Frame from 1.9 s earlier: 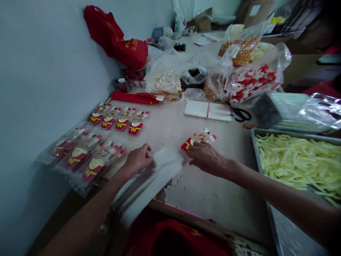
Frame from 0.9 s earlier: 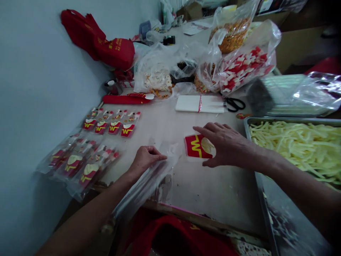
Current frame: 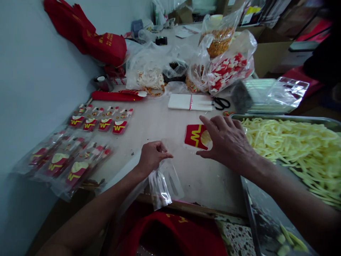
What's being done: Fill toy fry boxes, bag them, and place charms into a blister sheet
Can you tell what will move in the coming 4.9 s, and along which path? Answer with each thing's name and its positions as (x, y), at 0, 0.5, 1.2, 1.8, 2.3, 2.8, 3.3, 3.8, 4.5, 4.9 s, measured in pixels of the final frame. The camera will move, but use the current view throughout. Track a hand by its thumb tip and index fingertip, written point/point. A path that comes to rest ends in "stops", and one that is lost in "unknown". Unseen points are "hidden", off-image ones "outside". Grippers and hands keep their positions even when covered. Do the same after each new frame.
blister pack with red fry box and charms: (207, 138) (205, 141) (195, 156) (182, 162) (180, 158) (178, 154) (168, 147) (192, 136) (195, 143) (195, 143)
blister pack with red fry box and charms: (121, 122) (121, 122) (121, 122) (121, 122) (121, 122) (121, 122) (121, 122) (121, 122) (120, 125) (136, 123)
clear plastic sleeve: (161, 181) (161, 180) (153, 168) (157, 164) (167, 154) (177, 154) (172, 150) (196, 140) (198, 146) (198, 146)
clear plastic sleeve: hidden hidden hidden hidden hidden hidden hidden (145, 156) (130, 160) (134, 156)
left hand: (175, 155)/(165, 154) (177, 164)/(170, 159) (167, 154)/(165, 146) (169, 152)/(171, 153) (166, 153)/(167, 152) (172, 156)/(174, 155) (192, 175)/(198, 177) (153, 149)/(148, 146) (126, 143)/(132, 145) (128, 141)/(127, 145)
right hand: (198, 148)/(200, 117) (197, 151)/(196, 122) (189, 168)/(181, 142) (170, 171)/(175, 147) (185, 181)/(197, 163) (185, 169)/(195, 156) (186, 167)/(185, 168) (203, 160)/(203, 161) (129, 124)/(109, 125) (137, 129)/(126, 120)

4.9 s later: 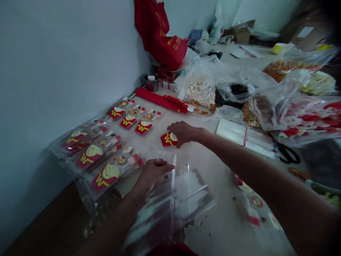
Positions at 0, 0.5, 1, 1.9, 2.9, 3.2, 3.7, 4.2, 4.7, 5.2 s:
blister pack with red fry box and charms: (176, 137) (239, 159) (269, 174) (246, 186) (202, 174) (205, 179) (205, 176) (208, 175) (205, 152) (203, 144)
clear plastic sleeve: (178, 188) (181, 204) (196, 210) (192, 192) (185, 169) (191, 169) (196, 166) (203, 170) (204, 155) (204, 144)
left hand: (175, 165)/(169, 167) (197, 177)/(188, 175) (222, 195)/(211, 189) (218, 183)/(207, 169) (190, 170)/(192, 160) (194, 168)/(195, 168) (208, 177)/(207, 176) (210, 180)/(210, 181) (204, 176)/(204, 168) (189, 179)/(185, 178)
right hand: (178, 145)/(167, 131) (236, 175)/(227, 140) (263, 187)/(264, 155) (248, 202)/(239, 168) (192, 186)/(210, 167) (206, 205)/(221, 190) (209, 202)/(223, 184) (235, 203)/(224, 199) (228, 171)/(224, 174) (223, 161)/(220, 155)

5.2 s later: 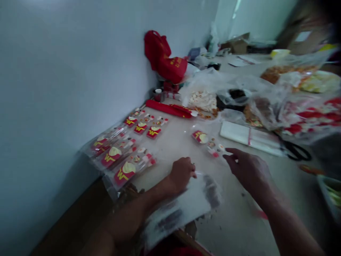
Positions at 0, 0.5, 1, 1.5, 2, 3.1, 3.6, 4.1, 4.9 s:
blister pack with red fry box and charms: (157, 128) (156, 130) (160, 127) (216, 143) (245, 165) (226, 197) (210, 186) (207, 184) (194, 169)
clear plastic sleeve: (189, 191) (180, 191) (180, 198) (178, 193) (186, 206) (189, 178) (189, 170) (187, 167) (185, 166)
left hand: (196, 176)/(193, 175) (176, 163)/(179, 167) (178, 161)/(180, 163) (195, 171)/(184, 171) (215, 190)/(204, 184) (213, 183)/(220, 180) (199, 181)/(203, 168) (202, 172)/(201, 174) (229, 206)/(234, 210)
right hand: (225, 155)/(223, 152) (163, 134)/(148, 127) (166, 132)/(153, 122) (222, 155)/(208, 127) (254, 176)/(240, 148) (225, 219)/(227, 180) (204, 208)/(223, 186) (210, 210)/(228, 192) (227, 198)/(221, 204)

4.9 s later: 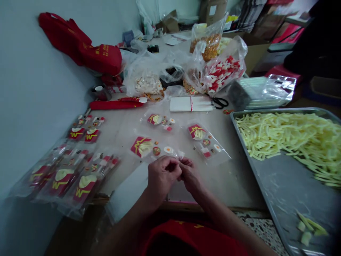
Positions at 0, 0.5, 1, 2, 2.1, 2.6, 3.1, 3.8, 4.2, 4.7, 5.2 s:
blister pack with red fry box and charms: (152, 150) (187, 128) hidden hidden (190, 129) stops
blister pack with red fry box and charms: (94, 130) (94, 130) (94, 130) (114, 120) (116, 113) (184, 119) (201, 119) (197, 141) (194, 157) (193, 176) (209, 165)
clear plastic sleeve: (155, 151) (188, 130) hidden hidden (193, 130) stops
clear plastic sleeve: hidden (151, 171) (153, 161) (131, 159) (135, 158) (147, 167) (164, 175) (159, 167) (154, 167) (156, 167) (146, 163)
left hand: (175, 164)/(178, 164) (157, 160)/(150, 154) (145, 157)/(150, 153) (129, 145)/(134, 145) (131, 145)/(136, 147) (155, 150)/(153, 151) (173, 149)/(165, 149) (173, 149)/(165, 144) (165, 151)/(164, 145) (168, 163)/(175, 155) (154, 148)/(152, 146)
right hand: (172, 159)/(173, 166) (201, 135)/(204, 138) (149, 130)/(146, 128) (114, 128)/(102, 116) (118, 123)/(104, 108) (181, 133)/(165, 107) (196, 133)/(184, 104) (195, 152)/(180, 129) (195, 174)/(176, 147) (186, 184)/(186, 157) (197, 171)/(203, 141)

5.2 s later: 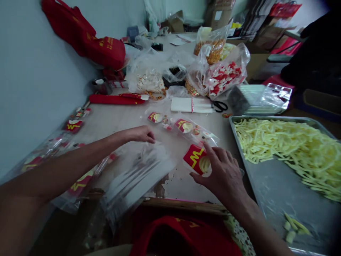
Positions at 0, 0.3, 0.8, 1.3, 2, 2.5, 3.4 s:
blister pack with red fry box and charms: (208, 165) (206, 156) (213, 147) (211, 142) (202, 148) (194, 164) (182, 165)
clear plastic sleeve: (145, 160) (145, 159) (151, 161) (154, 161) (157, 165) (157, 163) (169, 160)
left hand: (154, 146)/(152, 143) (155, 141)/(152, 141) (165, 144)/(161, 146) (172, 145)/(165, 144) (175, 152)/(171, 144) (173, 153)/(174, 148) (168, 162)/(172, 156)
right hand: (195, 170)/(203, 142) (195, 162)/(202, 134) (198, 154)/(209, 126) (200, 147)/(208, 120) (192, 156)/(199, 128) (190, 179)/(182, 149) (189, 182)/(194, 161)

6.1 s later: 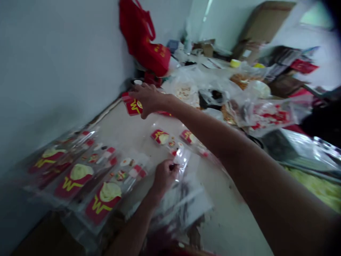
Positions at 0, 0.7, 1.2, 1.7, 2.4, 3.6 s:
blister pack with red fry box and charms: (140, 105) outside outside outside outside outside
clear plastic sleeve: (176, 174) (195, 198) (226, 231) (218, 231) (212, 207) (206, 221)
left hand: (180, 167)/(180, 169) (213, 182)/(203, 178) (239, 201)/(225, 195) (231, 205)/(221, 197) (233, 199)/(225, 186) (226, 216)/(226, 217)
right hand: (144, 120)/(133, 100) (277, 205)/(263, 165) (288, 200)/(295, 165) (279, 202)/(283, 172) (273, 248)/(250, 202) (220, 244)/(222, 204)

